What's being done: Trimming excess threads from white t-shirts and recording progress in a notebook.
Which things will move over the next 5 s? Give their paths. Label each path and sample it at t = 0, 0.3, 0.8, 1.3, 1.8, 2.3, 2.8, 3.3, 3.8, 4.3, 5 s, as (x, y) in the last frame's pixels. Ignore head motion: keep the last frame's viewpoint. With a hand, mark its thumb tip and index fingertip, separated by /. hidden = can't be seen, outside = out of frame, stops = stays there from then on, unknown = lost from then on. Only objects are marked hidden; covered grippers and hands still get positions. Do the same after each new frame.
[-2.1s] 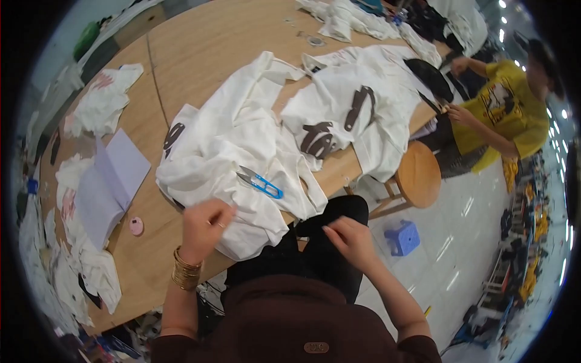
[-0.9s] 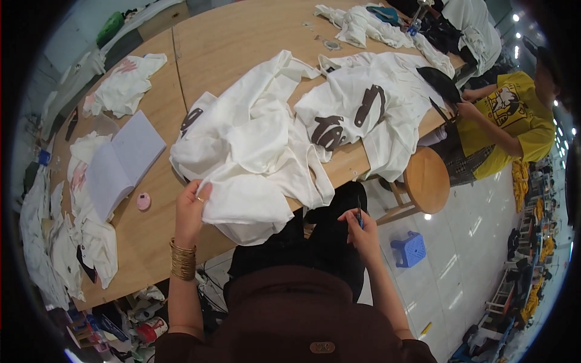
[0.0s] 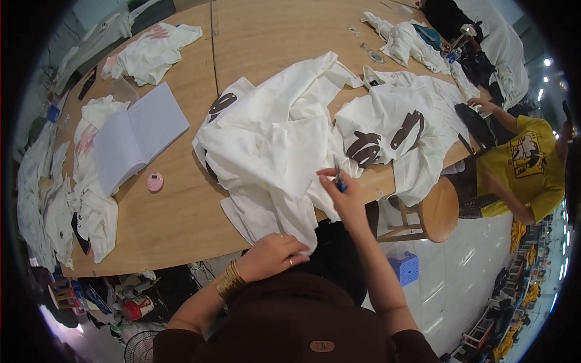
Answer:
blue thread snips: (340, 181) (348, 185) (314, 218) (299, 239) (300, 212) (294, 213) (294, 214) (307, 210) (315, 201) (297, 215) (295, 216)
left hand: (304, 257)/(302, 251) (258, 186)/(261, 183) (299, 212)/(289, 203) (292, 207)/(284, 203) (284, 214)/(280, 210) (284, 216)/(281, 212) (284, 216)/(281, 213) (287, 221)/(285, 217) stops
right hand: (323, 178)/(321, 175) (334, 188)/(333, 188) (296, 221)/(298, 214) (293, 247)/(283, 228) (305, 217)/(294, 228) (302, 216)/(291, 233) (301, 216)/(291, 233) (310, 209)/(301, 222) (301, 208)/(303, 212) (307, 223)/(294, 234) (302, 227)/(293, 234)

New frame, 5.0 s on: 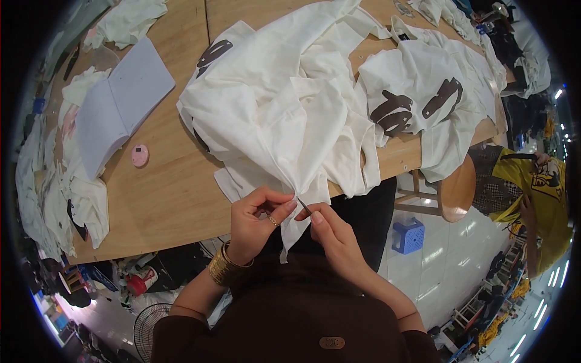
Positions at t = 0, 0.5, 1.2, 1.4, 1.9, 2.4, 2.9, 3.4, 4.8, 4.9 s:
blue thread snips: (307, 209) (315, 217) (318, 219) (322, 203) (342, 193) (316, 212) (312, 214) (311, 214) (335, 200) (333, 198)
left hand: (291, 204)/(291, 197) (290, 211)/(290, 204) (291, 213)/(290, 206) (291, 216)/(291, 207) (291, 217)/(290, 210) (290, 216)/(291, 204) (292, 217)/(293, 206) (292, 215)/(295, 207) (307, 212)/(307, 206) (309, 211)/(309, 204)
right hand: (314, 213)/(301, 217) (314, 224)/(314, 219) (306, 222)/(318, 217) (312, 210)/(321, 209) (304, 199)/(313, 197) (326, 216)/(317, 215) (320, 219)/(311, 225) (313, 222)/(314, 221) (334, 202)/(334, 217) (333, 197)/(330, 210)

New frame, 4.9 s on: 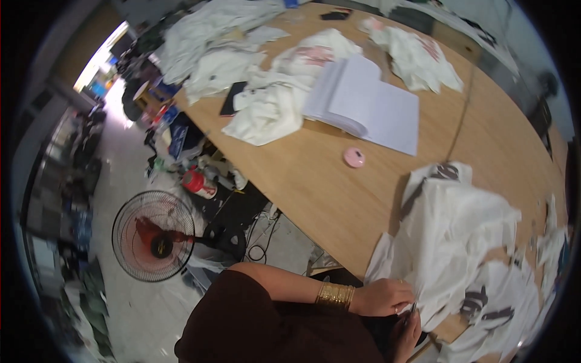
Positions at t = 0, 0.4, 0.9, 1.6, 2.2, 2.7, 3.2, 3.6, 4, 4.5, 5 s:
blue thread snips: (413, 311) (418, 303) (433, 304) (404, 318) (401, 314) (414, 311) (418, 312) (402, 313) stops
white t-shirt with dark print: (449, 247) (450, 243) (452, 245) (441, 238) (448, 246) (449, 243) (451, 242) (449, 248) stops
left hand: (403, 305)/(409, 302) (404, 301)/(406, 297) (409, 301)/(407, 295) (398, 296)/(400, 292) (397, 300)/(401, 295) (408, 301)/(406, 296) (402, 301)/(406, 296) stops
right hand: (415, 311)/(402, 316) (420, 301)/(409, 299) (420, 295)/(421, 300) (405, 321)/(401, 313) (393, 320)/(395, 313) (407, 314)/(406, 306) (417, 319)/(405, 313) (406, 317)/(390, 319) stops

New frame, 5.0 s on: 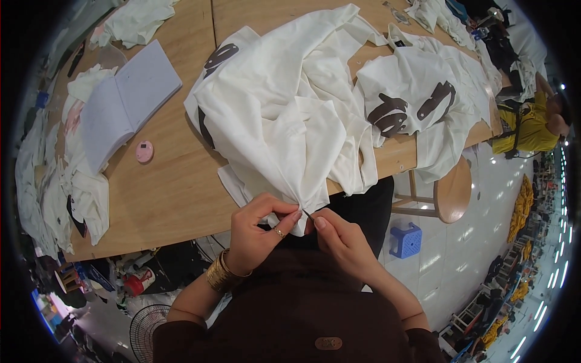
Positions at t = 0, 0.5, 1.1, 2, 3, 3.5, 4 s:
right hand: (319, 219)/(311, 232) (317, 220)/(311, 228) (310, 228)/(315, 220) (308, 227)/(316, 219) (316, 223)/(312, 229) (311, 227)/(312, 219) (316, 218)/(315, 218)

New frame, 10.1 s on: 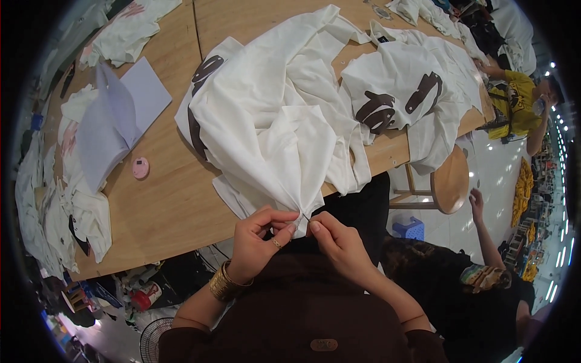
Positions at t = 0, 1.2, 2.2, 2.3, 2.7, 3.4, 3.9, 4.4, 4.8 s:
blue thread snips: (309, 221) (321, 225) (311, 194) (318, 188) (421, 92) (324, 124) (333, 133) stops
white t-shirt with dark print: (278, 118) (312, 119) (312, 108) (297, 108) (279, 112) (296, 109) (321, 110) stops
left hand: (292, 230)/(296, 215) (275, 205)/(272, 198) (286, 208)/(279, 202) (293, 213)/(288, 202) (225, 205)/(221, 195) (254, 204)/(251, 188) (328, 217)/(330, 202) (365, 222)/(371, 211) (360, 193)/(364, 187)
right hand: (314, 225)/(312, 232) (306, 226)/(315, 217) (292, 192)/(295, 188) (297, 186)/(302, 180) (399, 83)/(392, 85) (329, 138)/(330, 110) (345, 169)/(352, 148) (487, 291)/(497, 287) (470, 328)/(473, 324)

